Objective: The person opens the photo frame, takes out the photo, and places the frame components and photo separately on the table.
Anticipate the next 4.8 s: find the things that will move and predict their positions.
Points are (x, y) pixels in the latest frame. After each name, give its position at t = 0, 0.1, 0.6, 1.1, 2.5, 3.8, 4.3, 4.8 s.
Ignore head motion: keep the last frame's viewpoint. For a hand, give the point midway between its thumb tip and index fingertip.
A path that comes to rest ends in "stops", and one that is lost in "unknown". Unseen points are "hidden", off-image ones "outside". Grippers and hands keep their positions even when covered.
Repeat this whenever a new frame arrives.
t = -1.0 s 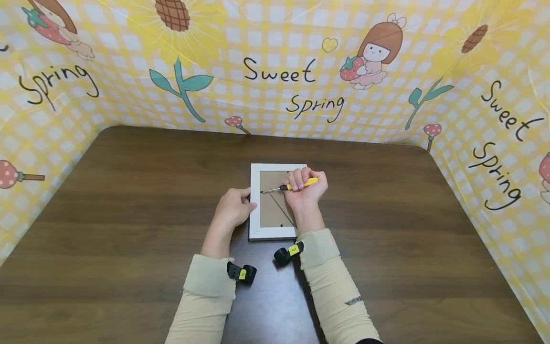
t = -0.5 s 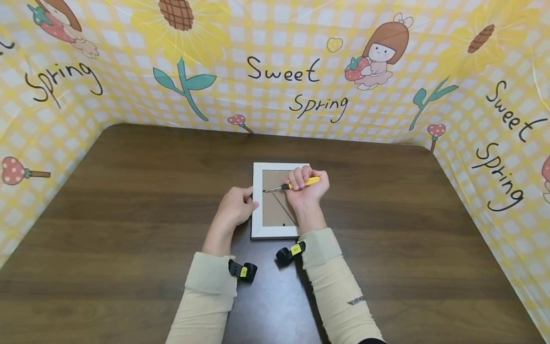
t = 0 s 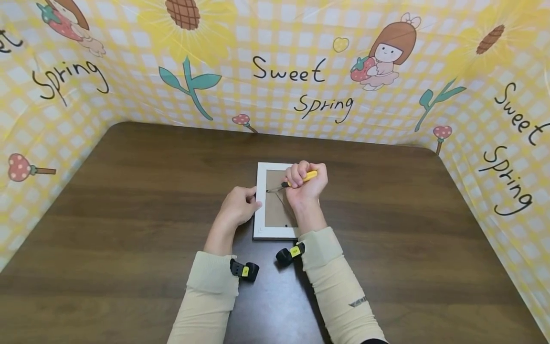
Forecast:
yellow-handled screwdriver: (293, 182) (292, 181) (281, 176) (269, 171) (297, 176) (315, 164) (315, 165) (320, 165)
left hand: (251, 194) (251, 194) (251, 194) (250, 195) (247, 196) (246, 217) (247, 218) (245, 213)
right hand: (298, 171) (296, 170) (277, 163) (259, 161) (310, 155) (298, 168) (299, 168) (304, 169)

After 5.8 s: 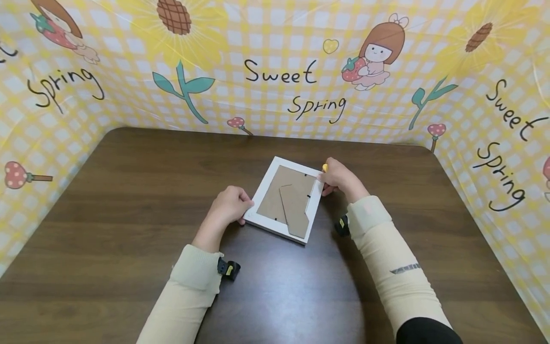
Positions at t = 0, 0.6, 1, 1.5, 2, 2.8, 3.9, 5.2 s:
white photo frame: (286, 198) (288, 198) (292, 200) (294, 200) (297, 200) (298, 199) (297, 200) (303, 200)
yellow-handled screwdriver: (327, 170) (333, 175) (337, 179) (342, 183) (344, 187) (348, 174) (323, 166) (336, 171)
left hand: (243, 205) (244, 200) (246, 197) (248, 193) (250, 191) (240, 191) (248, 203) (252, 191)
right hand: (311, 175) (317, 179) (321, 183) (325, 188) (328, 191) (334, 179) (312, 173) (325, 181)

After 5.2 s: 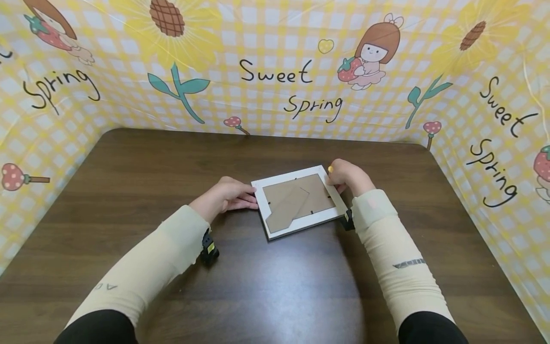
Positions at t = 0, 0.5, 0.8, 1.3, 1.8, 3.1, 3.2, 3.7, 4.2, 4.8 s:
yellow-handled screwdriver: (332, 171) (334, 173) (335, 174) (337, 177) (340, 182) (331, 175) (322, 176) (300, 187) stops
left hand: (248, 191) (249, 187) (249, 185) (250, 181) (251, 180) (248, 189) (248, 191) (255, 199) stops
right hand: (321, 182) (322, 183) (323, 184) (325, 189) (326, 191) (324, 150) (326, 152) (315, 170) (309, 171) (308, 174)

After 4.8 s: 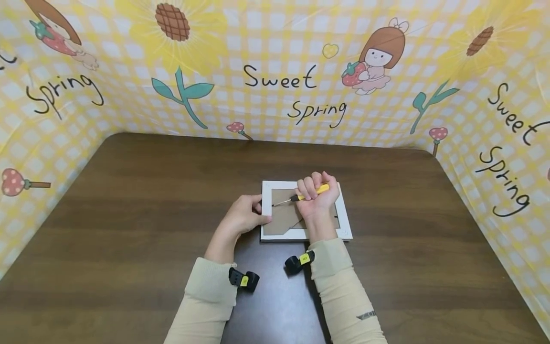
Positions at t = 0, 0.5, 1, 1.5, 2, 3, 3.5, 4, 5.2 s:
yellow-handled screwdriver: (301, 196) (298, 193) (288, 191) (285, 188) (274, 188) (303, 191) (318, 183) (354, 183) (356, 186)
left hand: (261, 207) (260, 206) (261, 208) (261, 209) (261, 213) (258, 205) (257, 205) (250, 209) (254, 220)
right hand: (311, 179) (305, 179) (287, 177) (277, 176) (265, 176) (313, 171) (326, 155) (333, 152) (326, 184)

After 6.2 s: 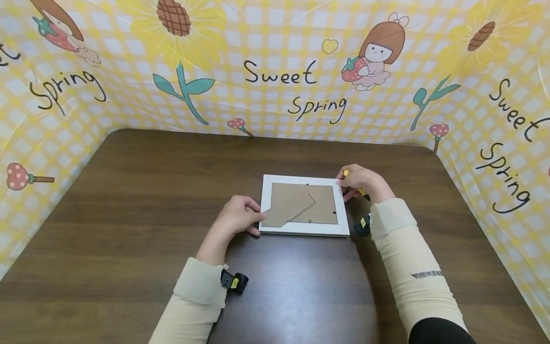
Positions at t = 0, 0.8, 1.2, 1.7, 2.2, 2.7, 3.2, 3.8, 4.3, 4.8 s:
yellow-handled screwdriver: (356, 184) (356, 186) (357, 188) (359, 193) (361, 196) (359, 196) (360, 202) (362, 181) (327, 171) (324, 173)
left hand: (254, 214) (252, 208) (251, 205) (251, 200) (251, 195) (252, 192) (253, 186) (238, 189) (250, 200) (254, 198)
right hand: (326, 183) (327, 185) (329, 186) (331, 190) (332, 194) (333, 198) (335, 204) (335, 181) (307, 176) (307, 182)

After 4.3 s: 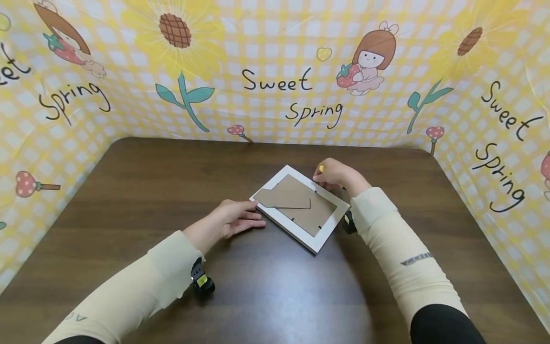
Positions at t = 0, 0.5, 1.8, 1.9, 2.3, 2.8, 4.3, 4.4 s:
white photo frame: (300, 206) (300, 206) (301, 214) (300, 215) stops
yellow-handled screwdriver: (325, 174) (322, 176) (332, 196) (332, 198) (334, 203) (336, 209) (318, 198) (312, 199)
left hand: (250, 204) (253, 202) (258, 193) (259, 193) (260, 191) (261, 189) (259, 201) (260, 202)
right hand: (306, 179) (305, 185) (316, 201) (316, 204) (317, 209) (317, 214) (334, 174) (328, 177)

